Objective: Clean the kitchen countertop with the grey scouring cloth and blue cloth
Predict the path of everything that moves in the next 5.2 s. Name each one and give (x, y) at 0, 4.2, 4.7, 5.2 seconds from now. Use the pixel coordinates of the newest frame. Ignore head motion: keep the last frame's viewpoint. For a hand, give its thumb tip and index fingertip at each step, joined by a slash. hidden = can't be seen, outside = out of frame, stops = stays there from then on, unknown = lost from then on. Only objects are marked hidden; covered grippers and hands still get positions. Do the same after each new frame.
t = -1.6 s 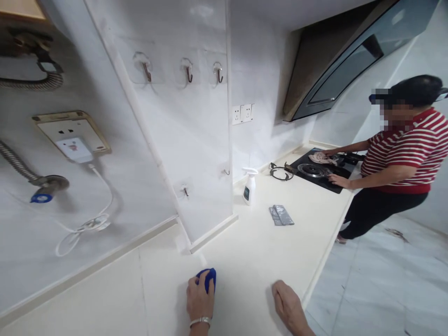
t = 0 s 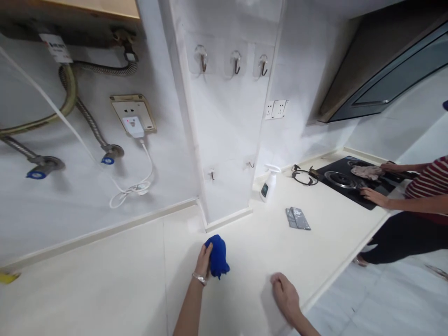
blue cloth: (217, 256) (238, 249) (324, 254) (252, 235)
right hand: (272, 280)/(270, 284) (233, 267)/(231, 252) (312, 256)/(314, 249) (240, 241)/(243, 229)

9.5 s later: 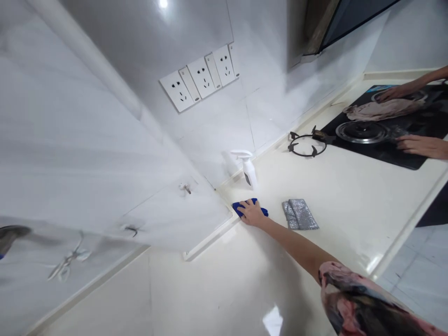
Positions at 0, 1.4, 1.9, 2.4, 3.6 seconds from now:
blue cloth: (249, 208) (211, 313) (169, 263) (98, 335) (236, 322)
right hand: (244, 217)/(238, 211) (207, 333)/(197, 315) (162, 272)/(162, 258) outside (235, 334)/(225, 312)

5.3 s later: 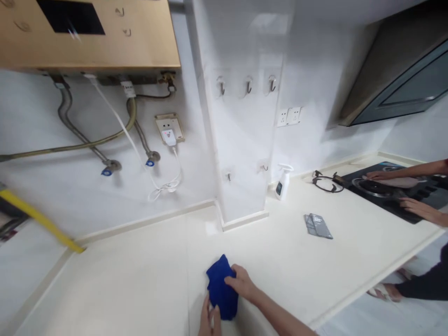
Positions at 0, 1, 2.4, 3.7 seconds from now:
blue cloth: (222, 286) (197, 293) (195, 274) (197, 273)
left hand: (213, 308)/(208, 297) (186, 288)/(181, 279) (208, 282)/(204, 267) (211, 276)/(210, 262)
right hand: (227, 282)/(230, 280) (279, 286)/(273, 278) (284, 284)/(275, 271) (285, 287)/(276, 271)

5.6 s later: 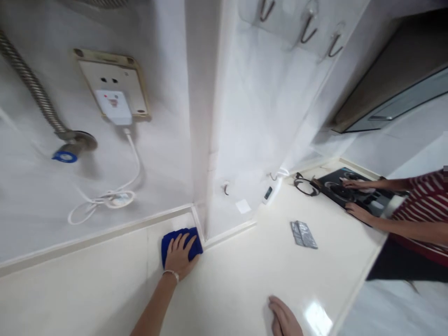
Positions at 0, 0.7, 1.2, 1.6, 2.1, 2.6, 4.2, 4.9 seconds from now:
blue cloth: (181, 245) (192, 213) (190, 224) (196, 270) (217, 310) (198, 304) (183, 245) (230, 292)
left hand: (193, 252)/(193, 235) (189, 216)/(186, 209) (189, 231)/(196, 218) (199, 280)/(213, 261) outside/(240, 304) outside/(210, 318) (193, 246)/(192, 233) (241, 303)/(244, 282)

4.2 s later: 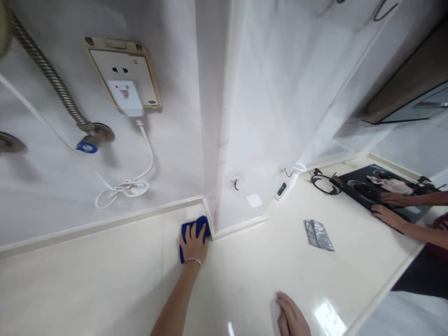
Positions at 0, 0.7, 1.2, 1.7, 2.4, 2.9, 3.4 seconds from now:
blue cloth: (195, 235) (239, 285) (226, 258) (272, 243) outside outside (212, 312)
left hand: (204, 238)/(204, 225) (249, 297)/(253, 277) (235, 256)/(230, 242) (282, 251)/(283, 240) outside outside unknown

